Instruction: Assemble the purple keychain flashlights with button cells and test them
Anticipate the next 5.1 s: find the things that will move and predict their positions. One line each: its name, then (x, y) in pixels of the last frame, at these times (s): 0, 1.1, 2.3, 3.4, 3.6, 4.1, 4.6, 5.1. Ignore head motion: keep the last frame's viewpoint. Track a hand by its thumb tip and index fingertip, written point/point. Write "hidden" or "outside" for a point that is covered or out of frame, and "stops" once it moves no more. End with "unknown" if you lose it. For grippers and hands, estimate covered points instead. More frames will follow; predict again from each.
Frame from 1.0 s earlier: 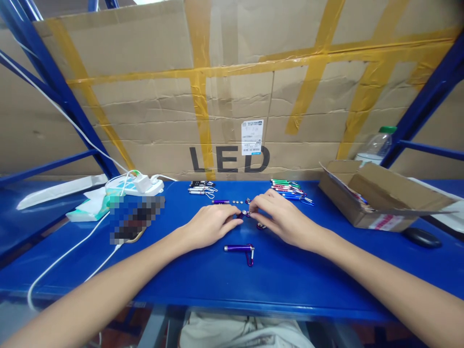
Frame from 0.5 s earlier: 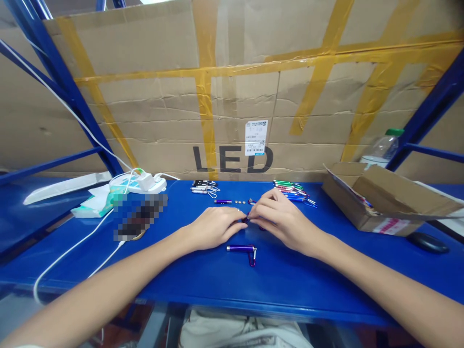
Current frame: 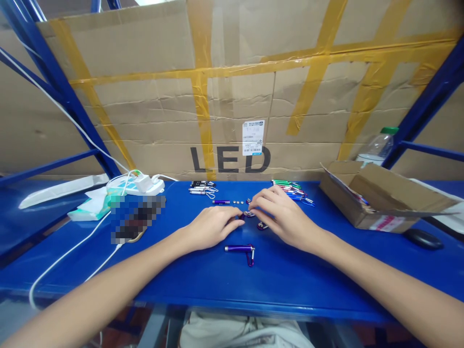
purple end cap with carabiner: (262, 226) (258, 226) (257, 224) (257, 223) (256, 223) (257, 223) (252, 212) (251, 212)
left hand: (243, 222)/(243, 220) (243, 224)/(242, 222) (245, 212)/(245, 222) (242, 215)/(246, 210) (245, 216)/(247, 212) (243, 217)/(246, 211) stops
right hand: (254, 211)/(250, 212) (253, 219)/(246, 219) (257, 212)/(246, 207) (247, 212)/(252, 210) (248, 209)/(253, 215) (251, 204)/(257, 217) (258, 221)/(264, 226) (253, 212)/(257, 222)

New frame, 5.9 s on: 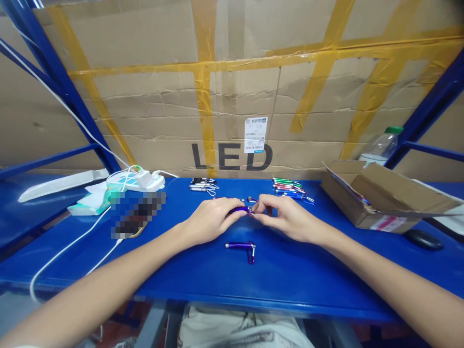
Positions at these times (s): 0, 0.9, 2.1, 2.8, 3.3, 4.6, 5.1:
purple flashlight body: (239, 209) (238, 212) (237, 210) (238, 212) (236, 210) (237, 236) (237, 236)
purple end cap with carabiner: (252, 210) (253, 211) (251, 208) (253, 206) (249, 205) (257, 241) (257, 241)
left hand: (243, 213)/(245, 208) (244, 217)/(245, 212) (245, 214)/(240, 212) (246, 216)/(244, 212) (243, 212)/(241, 208) (231, 208)/(231, 207) (229, 199)/(230, 197)
right hand: (252, 215)/(260, 219) (254, 213)/(248, 212) (252, 207)/(249, 214) (258, 204)/(248, 199) (250, 209)/(246, 213) (256, 212)/(250, 214) (245, 225)/(232, 208)

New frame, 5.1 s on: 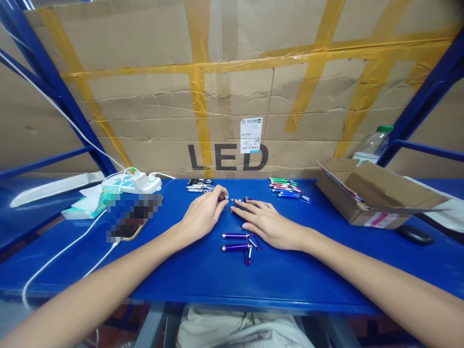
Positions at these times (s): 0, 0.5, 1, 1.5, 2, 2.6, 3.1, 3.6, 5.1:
purple flashlight body: (222, 198) (221, 197) (229, 206) (232, 211) (232, 211) (234, 214) (234, 212) stops
left hand: (226, 199)/(227, 197) (226, 199)/(227, 197) (239, 211)/(238, 206) (243, 218)/(241, 213) (241, 217)/(242, 212) (245, 222)/(244, 220) (247, 220)/(245, 218) (243, 215)/(244, 211) (241, 217)/(242, 211)
right hand: (243, 225)/(229, 208) (247, 224)/(233, 217) (253, 222)/(254, 226) (253, 221)/(256, 225) (255, 211)/(246, 211) (251, 212)/(241, 211) (251, 211)/(240, 209) (256, 203)/(246, 201) (251, 209)/(252, 211)

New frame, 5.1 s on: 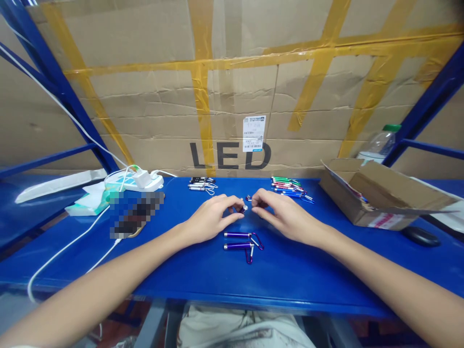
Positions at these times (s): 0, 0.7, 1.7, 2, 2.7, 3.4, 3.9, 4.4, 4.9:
left hand: (243, 216)/(244, 210) (247, 217)/(246, 213) (241, 207)/(246, 202) (243, 207)/(245, 201) (242, 209)/(244, 204) (243, 212)/(245, 206) (243, 215)/(246, 209) (245, 217)/(247, 211) (241, 210)/(246, 201)
right hand: (253, 208)/(254, 210) (251, 208)/(250, 211) (263, 214)/(262, 219) (264, 215)/(262, 217) (258, 221)/(262, 226) (255, 223)/(260, 230) (255, 208)/(254, 209) (253, 213)/(252, 216) (264, 204)/(265, 208)

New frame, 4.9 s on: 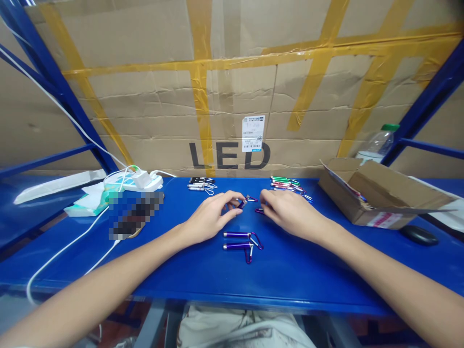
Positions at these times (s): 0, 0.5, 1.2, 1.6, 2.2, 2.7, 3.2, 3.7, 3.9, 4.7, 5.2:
purple end cap with carabiner: (260, 211) (259, 213) (257, 211) (251, 205) (250, 209) (251, 213) (250, 211) (260, 213) (254, 217) (254, 215) (254, 205)
left hand: (241, 210)/(245, 201) (241, 211)/(246, 204) (241, 207)/(249, 205) (242, 205)/(246, 207) (246, 204)/(240, 214) (244, 217)/(242, 218) (246, 209)/(245, 212) (242, 203)/(241, 205) stops
right hand: (264, 204)/(265, 208) (264, 211)/(260, 214) (255, 201)/(248, 204) (252, 207)/(250, 205) (254, 212)/(248, 214) (248, 213)/(253, 210) (251, 211)/(253, 216) (263, 207)/(261, 211) (262, 215)/(258, 218) (256, 214)/(256, 219) (257, 209)/(262, 215)

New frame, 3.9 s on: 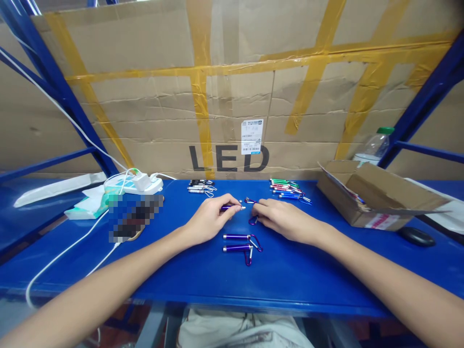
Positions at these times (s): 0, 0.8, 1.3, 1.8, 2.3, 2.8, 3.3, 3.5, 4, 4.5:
purple end cap with carabiner: (254, 219) (253, 217) (254, 207) (254, 212) (247, 209) (247, 212) (248, 212) (248, 210) (247, 214) (246, 210)
left hand: (241, 206)/(241, 209) (242, 207)/(240, 209) (242, 207)/(240, 210) (242, 208)/(240, 211) (245, 212)/(244, 212) (245, 211)/(245, 212) (246, 214)/(246, 213) (246, 217)/(244, 214) (247, 222)/(244, 218) (247, 217)/(244, 213)
right hand: (261, 217)/(258, 220) (255, 216)/(256, 221) (256, 211)/(262, 217) (260, 212)/(258, 218) (250, 208)/(252, 208) (247, 218)/(244, 219) (250, 217)/(252, 224) (250, 215)/(256, 225) (248, 216)/(250, 224) (249, 215)/(247, 220)

